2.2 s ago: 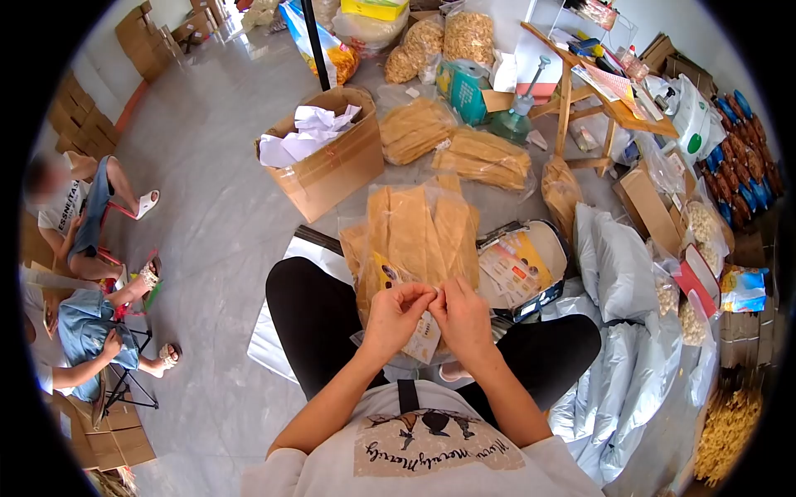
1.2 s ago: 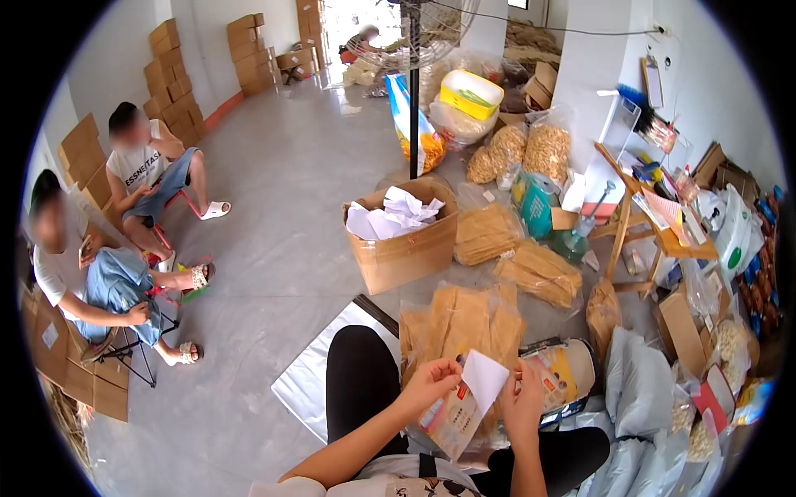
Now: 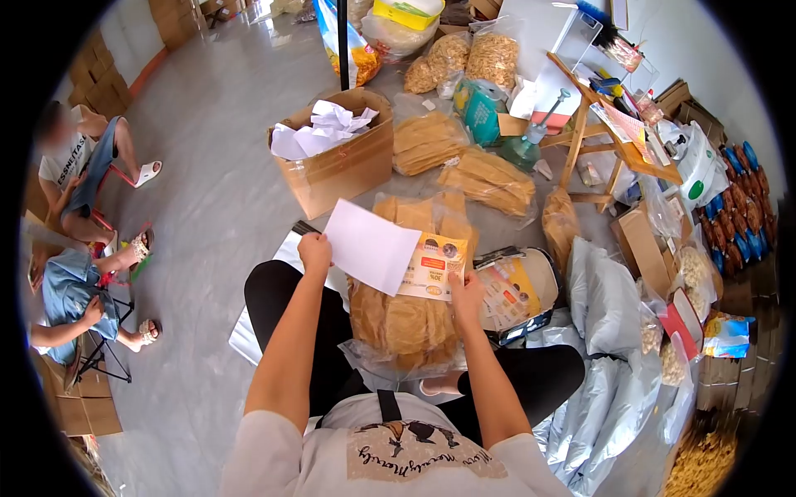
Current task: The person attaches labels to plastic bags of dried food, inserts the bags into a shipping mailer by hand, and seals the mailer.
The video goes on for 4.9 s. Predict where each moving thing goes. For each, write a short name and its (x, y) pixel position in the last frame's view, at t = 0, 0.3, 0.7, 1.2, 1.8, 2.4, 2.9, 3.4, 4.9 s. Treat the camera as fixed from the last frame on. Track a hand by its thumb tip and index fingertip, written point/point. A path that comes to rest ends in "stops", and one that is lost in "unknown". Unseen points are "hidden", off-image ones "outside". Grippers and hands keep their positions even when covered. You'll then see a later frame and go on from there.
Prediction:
yellow and white product label: (427, 266) (427, 272) (424, 274) (429, 274) (422, 281) (429, 269) (430, 284) (428, 290) (428, 221)
white label backing paper: (371, 246) (370, 274) (361, 285) (246, 208) (396, 263) (448, 304) (395, 280) (315, 132) hidden
clear bag of dried tofu sheets: (413, 304) (413, 304) (413, 304) (413, 304) (423, 279) (434, 277) (425, 284) (418, 284) (429, 270)
left hand: (324, 235)/(328, 242) (339, 280)/(340, 270) (335, 303)/(333, 301) (300, 218)/(303, 212) (390, 269)/(389, 263) (410, 315)/(415, 294) (384, 273)/(394, 267) (322, 130)/(320, 114) (403, 255)/(404, 248)
right hand: (452, 274)/(455, 280) (453, 280)/(459, 287) (453, 285)/(474, 265) (391, 300)/(404, 263) (434, 279)/(460, 261) (440, 306)/(443, 298) (435, 345)/(438, 313) (472, 334)/(483, 315) (478, 309)/(467, 302)

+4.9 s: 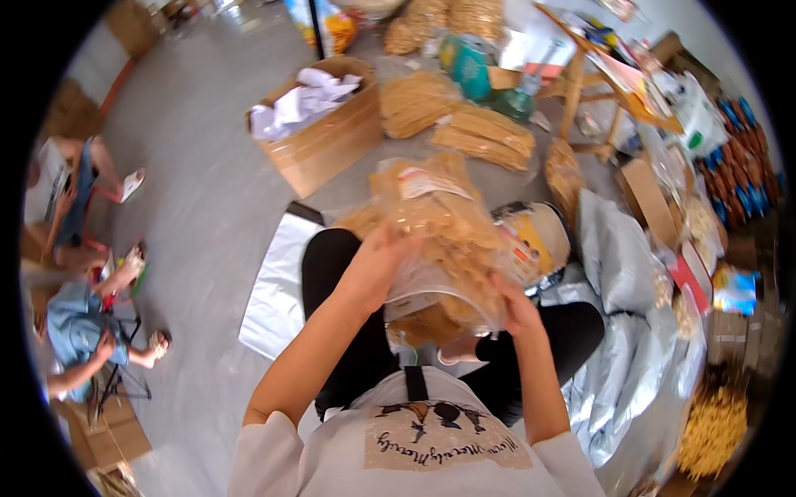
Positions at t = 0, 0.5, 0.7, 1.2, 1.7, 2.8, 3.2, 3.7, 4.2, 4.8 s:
yellow and white product label: (432, 186) (440, 192) (447, 206) (447, 220) (446, 220) (448, 270) (449, 298) (465, 302) stops
clear bag of dried tofu sheets: (442, 242) (444, 237) (443, 250) (437, 247) (437, 249) (426, 213) (445, 319) (459, 327) stops
gray plastic shipping mailer: (279, 292) (279, 292) (283, 278) (287, 272) (285, 277) (278, 122) (491, 139) (635, 259) (538, 191) (477, 154)
left hand: (410, 229)/(409, 220) (329, 262)/(327, 253) (330, 251)/(326, 246) (344, 239)/(334, 247) (319, 252)/(321, 254) (323, 38)/(326, 29) (491, 193)/(517, 185) (536, 181)/(551, 167) (396, 127)/(390, 112) (378, 136)/(384, 127)
right hand: (495, 277)/(481, 269) (505, 278)/(494, 269) (502, 297)/(491, 291) (480, 307)/(476, 302) (478, 306)/(475, 303) (670, 106)/(612, 37) (487, 416)/(488, 409) (603, 184)/(606, 155) (610, 192)/(610, 183) (542, 194)/(540, 187)

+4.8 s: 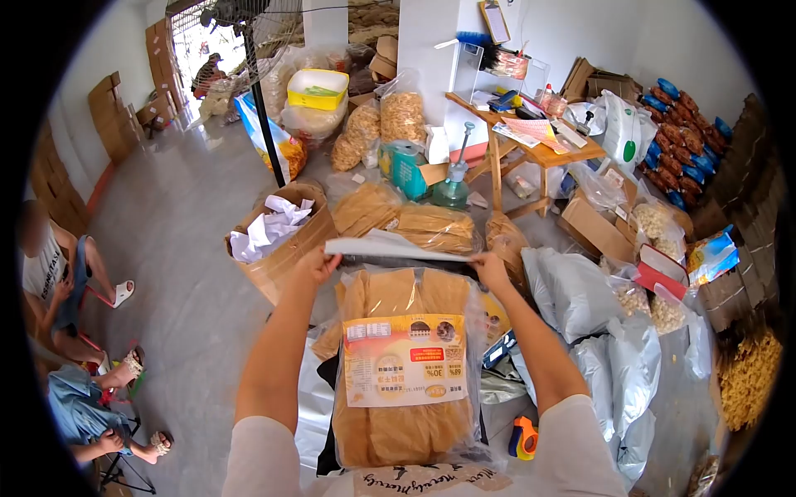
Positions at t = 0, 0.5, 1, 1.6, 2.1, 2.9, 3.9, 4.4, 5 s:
gray plastic shipping mailer: (400, 250) (417, 275) (407, 344) (415, 331) (434, 350) (427, 365) (384, 361) (400, 359) (396, 368)
left hand: (330, 251)/(334, 243) (340, 282)/(350, 288) (339, 436)/(345, 438) (302, 336)/(312, 312) (358, 398)/(371, 382) (345, 447)/(359, 434) (247, 411)/(240, 387) (342, 436)/(337, 419) (326, 453)/(333, 447)
right hand: (472, 265)/(470, 260) (502, 298)/(496, 291) (494, 446)/(475, 430) (545, 344)/(534, 334) (469, 425)/(449, 405) (468, 404)/(469, 387) (497, 416)/(489, 395) (515, 404)/(512, 389) (499, 433)/(494, 426)

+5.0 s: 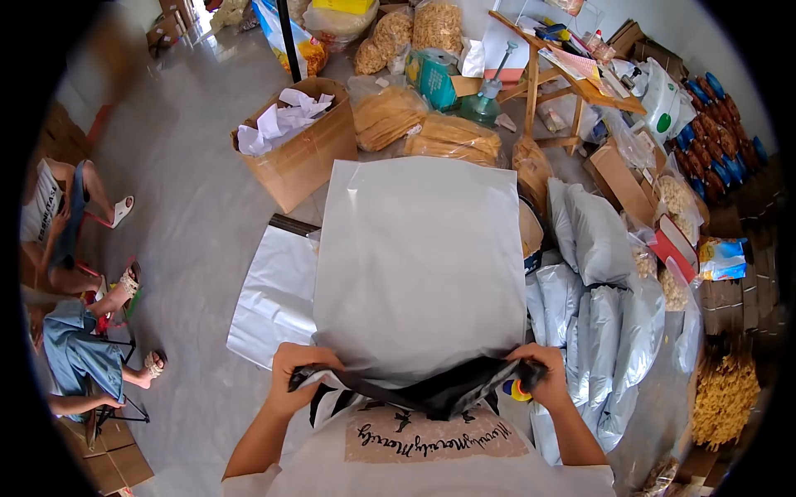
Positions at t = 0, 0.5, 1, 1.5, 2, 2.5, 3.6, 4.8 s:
gray plastic shipping mailer: (420, 273) (419, 277) (420, 274) (418, 270) (414, 257) (411, 257) (424, 281) (419, 265)
left hand: (329, 374)/(338, 366) (336, 377)/(335, 375) (332, 353)/(333, 353) (323, 343)/(323, 339) (307, 346)/(308, 342) (304, 351)/(298, 348) (297, 383)/(269, 379) (328, 311)/(324, 311)
right hand: (519, 367)/(515, 358) (507, 357)/(509, 365) (506, 349)/(507, 350) (516, 344)/(515, 347) (338, 323)/(335, 320) (321, 338)/(324, 335) (514, 427)/(525, 396) (484, 340)/(492, 353)

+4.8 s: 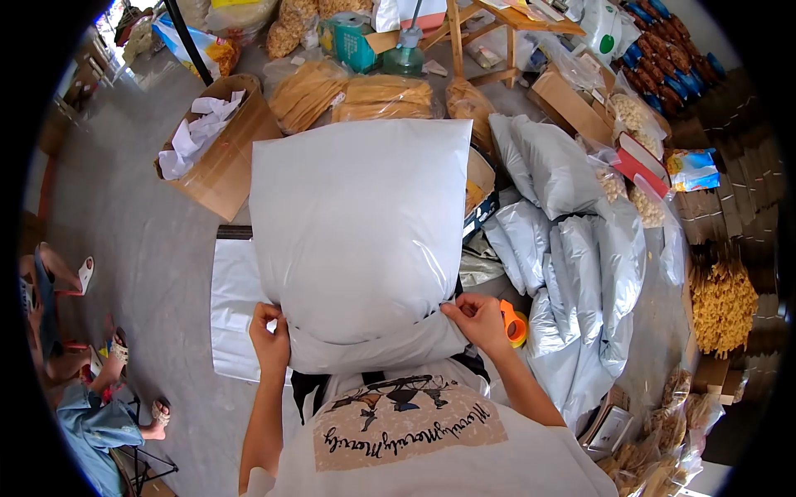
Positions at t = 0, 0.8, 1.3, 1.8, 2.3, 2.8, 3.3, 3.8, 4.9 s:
gray plastic shipping mailer: (361, 242) (365, 247) (504, 166) (563, 173) (571, 174) stops
clear bag of dried tofu strips: hidden hidden hidden hidden (345, 256) (339, 260) (356, 194) (349, 174) (338, 167)
gray plastic shipping mailer: (236, 304) (236, 304) (236, 304) (236, 304) (236, 304) (236, 304) (236, 304) (243, 297) (260, 282)
left hand: (282, 317)/(278, 318) (293, 293)/(300, 274) (374, 169)/(391, 148) (370, 226)/(369, 209) (348, 268)/(301, 268) (345, 272)/(336, 271) (280, 193)/(275, 177) (284, 252)/(280, 239) (249, 274)/(257, 289)
right hand: (449, 306)/(462, 318) (435, 311)/(431, 282) (589, 245)/(567, 224) (578, 209)/(577, 215) (509, 213)/(503, 205) (397, 287)/(402, 263) (406, 176)/(399, 172) (399, 238)/(397, 219) (397, 198)/(401, 205)

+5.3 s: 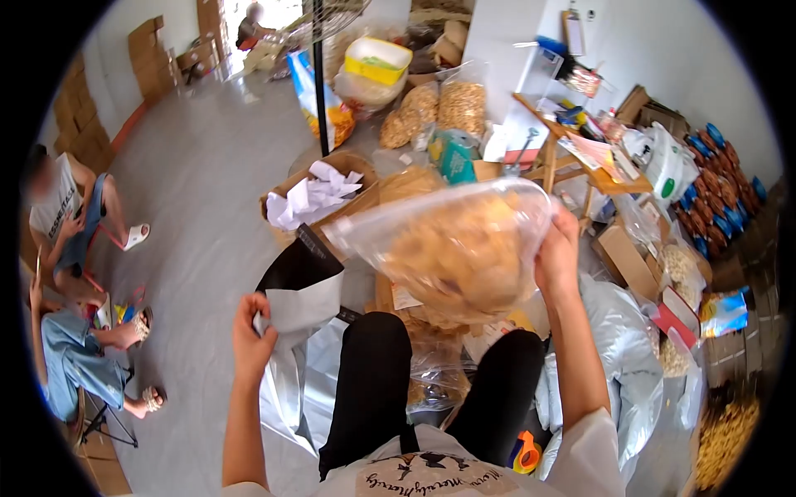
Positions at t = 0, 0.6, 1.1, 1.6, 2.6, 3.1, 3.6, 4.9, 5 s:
clear bag of dried tofu strips: (448, 252) (454, 372) (470, 378) (470, 378) (470, 378) (470, 378) (470, 378) (470, 378) hidden
gray plastic shipping mailer: (296, 329) (416, 267) (533, 309) (510, 319) (506, 273) (500, 264) (498, 273) (442, 335) (447, 338)
left hand: (271, 332)/(269, 308) (421, 219)/(484, 184) (476, 355)/(543, 336) (454, 337)/(493, 299) (408, 245)/(408, 234) (418, 234)/(411, 216) (418, 273)/(413, 270) (366, 430)/(372, 427) (378, 441)/(382, 445)
right hand: (535, 212)/(525, 211) (496, 475)/(496, 470) (574, 348)/(586, 329) (557, 322)/(563, 314) (586, 293)/(587, 287) (574, 278)/(571, 267) (560, 319)/(556, 313) (515, 452)/(509, 445) (504, 454)/(499, 453)

